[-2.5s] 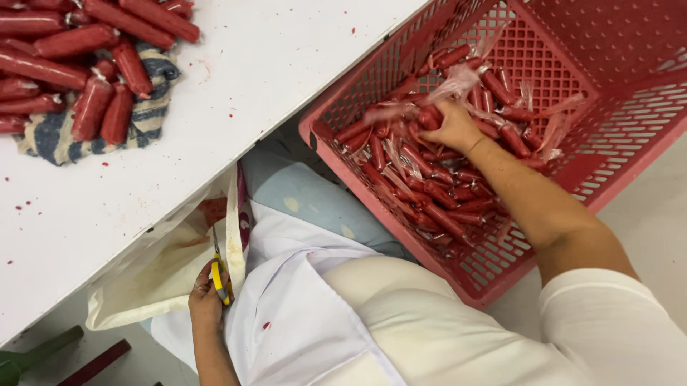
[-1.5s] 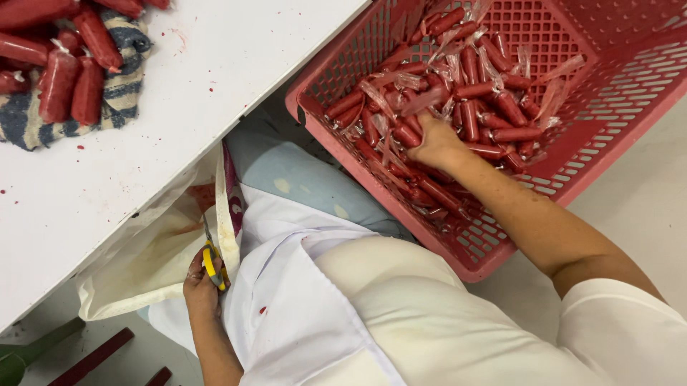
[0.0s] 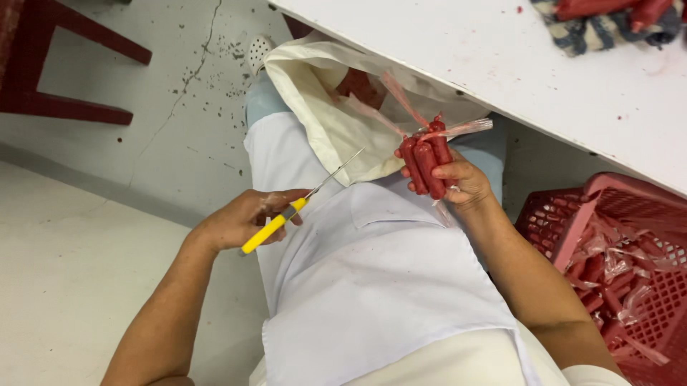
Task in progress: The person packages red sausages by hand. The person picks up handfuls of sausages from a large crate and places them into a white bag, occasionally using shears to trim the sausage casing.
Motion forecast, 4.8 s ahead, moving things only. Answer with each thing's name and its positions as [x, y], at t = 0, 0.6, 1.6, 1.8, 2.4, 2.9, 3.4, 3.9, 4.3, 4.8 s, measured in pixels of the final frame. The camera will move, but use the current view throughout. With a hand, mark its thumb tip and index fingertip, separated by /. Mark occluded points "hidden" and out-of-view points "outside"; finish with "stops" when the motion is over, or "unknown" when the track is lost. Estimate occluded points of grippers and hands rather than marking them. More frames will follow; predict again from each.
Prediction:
yellow-handled scissors: [295, 208] [329, 182] [318, 186] [321, 184] [319, 179] [311, 173] [357, 165] [310, 193] [319, 183] [342, 166]
bunch of red sausages: [426, 161] [398, 155] [391, 151] [393, 154] [395, 166] [392, 162] [406, 129] [399, 173] [396, 173] [410, 131]
left hand: [285, 235]/[306, 192] [318, 207]/[334, 172] [310, 210]/[323, 178] [313, 210]/[326, 179] [304, 199]/[323, 170] [293, 196]/[314, 167] [353, 201]/[354, 152] [298, 220]/[319, 189] [305, 205]/[324, 175] [349, 201]/[338, 151]
right hand: [432, 176]/[413, 141] [401, 167]/[384, 140] [380, 169]/[384, 135] [384, 172]/[383, 139] [395, 193]/[387, 157] [394, 187]/[385, 154] [405, 145]/[393, 115] [405, 198]/[375, 166] [405, 196]/[375, 167] [416, 136]/[399, 115]

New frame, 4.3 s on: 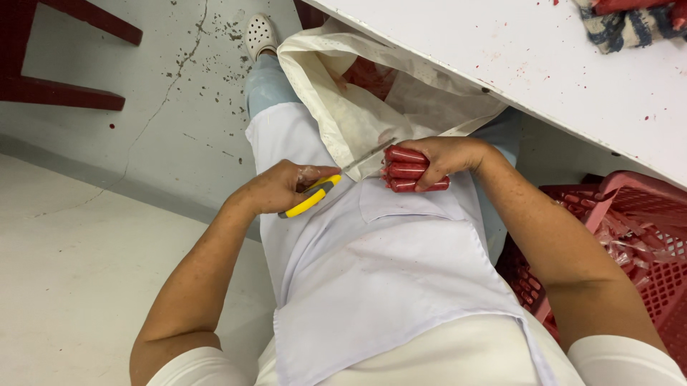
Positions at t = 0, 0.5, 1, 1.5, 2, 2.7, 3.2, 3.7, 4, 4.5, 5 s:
yellow-handled scissors: [333, 180] [356, 162] [379, 175] [384, 190] [398, 182] [379, 178] [368, 149] [367, 140] [360, 127] stops
bunch of red sausages: [411, 169] [427, 126] [432, 104] [419, 95] [416, 96] [415, 96] outside hidden hidden hidden hidden
left hand: [319, 203]/[338, 172] [363, 198]/[351, 146] [384, 201]/[383, 169] [378, 206]/[392, 190] [395, 189]/[404, 180] [390, 181]/[386, 173] [376, 148]/[371, 149] [371, 140]/[370, 141] [364, 127]/[365, 124] stops
right hand: [421, 194]/[389, 163] [434, 132]/[415, 109] [441, 96]/[432, 92] [424, 83]/[421, 82] [420, 82]/[417, 81] [422, 82]/[417, 86] outside outside outside [630, 306]/[624, 321] [625, 272]/[653, 240]

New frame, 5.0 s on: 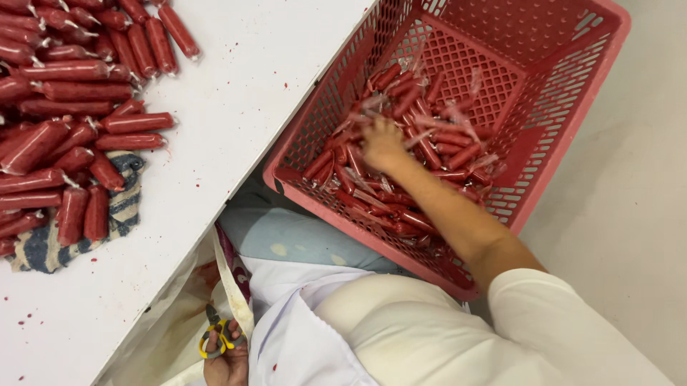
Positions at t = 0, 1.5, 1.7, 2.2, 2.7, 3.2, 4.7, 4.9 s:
bunch of red sausages: hidden [454, 91] [456, 89] [435, 87] [409, 74] [397, 98] [371, 115] [367, 120]
right hand: [377, 151]/[356, 117] [463, 97]/[455, 79] [453, 87]/[453, 83] [441, 95]/[433, 88] [421, 81]/[419, 70] [418, 111]/[403, 94] [386, 130]/[362, 106] [380, 127]/[366, 106]

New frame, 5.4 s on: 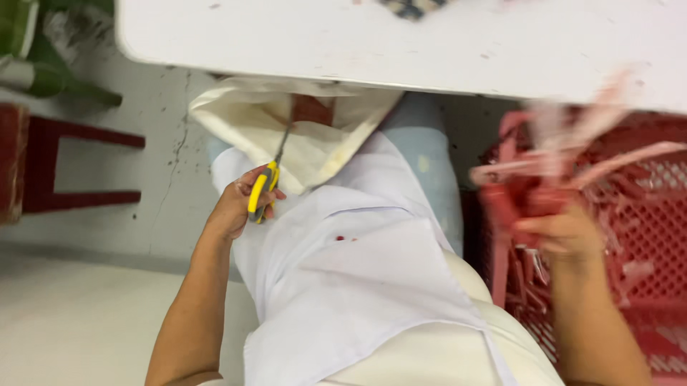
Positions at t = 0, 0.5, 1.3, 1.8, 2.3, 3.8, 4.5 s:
yellow-handled scissors: [270, 174] [234, 214] [259, 203] [254, 201] [257, 194] [270, 198] [267, 188]
bunch of red sausages: [526, 206] [312, 136] [317, 149] [318, 152] [307, 150] [305, 158] [315, 157]
left hand: [274, 196]/[273, 170] [224, 244]/[244, 208] [254, 231]/[265, 198] [244, 227]/[256, 196] [247, 222]/[258, 190] [262, 224]/[271, 190] [258, 214]/[268, 184]
right hand: [515, 229]/[502, 180] [306, 149]/[308, 139] [313, 159]/[310, 149] [312, 168]/[304, 147] [298, 173]/[290, 146] [301, 179]/[292, 157] [317, 180]/[307, 159]

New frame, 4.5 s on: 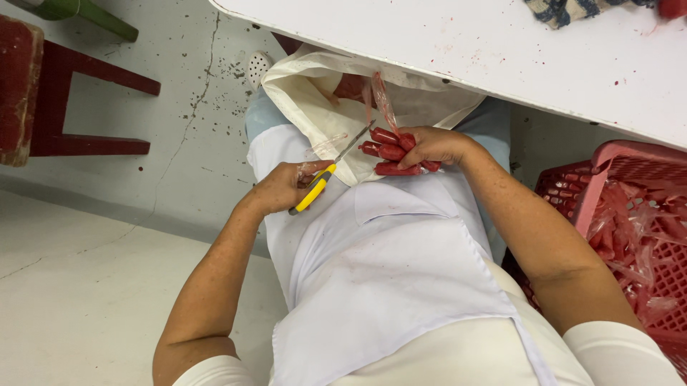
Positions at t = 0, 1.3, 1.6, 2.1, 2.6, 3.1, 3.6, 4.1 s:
yellow-handled scissors: [327, 173] [327, 173] [334, 170] [337, 178] [345, 176] [329, 154] [354, 136] [354, 135]
bunch of red sausages: [394, 151] [396, 152] [395, 153] [396, 155] [388, 154] [415, 147] outside outside
left hand: [315, 199]/[328, 169] [314, 202]/[329, 169] [323, 197]/[336, 165] [320, 204]/[340, 172] [333, 200]/[350, 168] [331, 180]/[334, 143] [351, 157]/[357, 123] [353, 154]/[356, 123]
right hand: [395, 177]/[382, 151] [399, 174]/[389, 151] [396, 175]/[386, 151] [399, 175]/[390, 154] [396, 176]/[387, 158] [428, 165]/[416, 133] outside outside

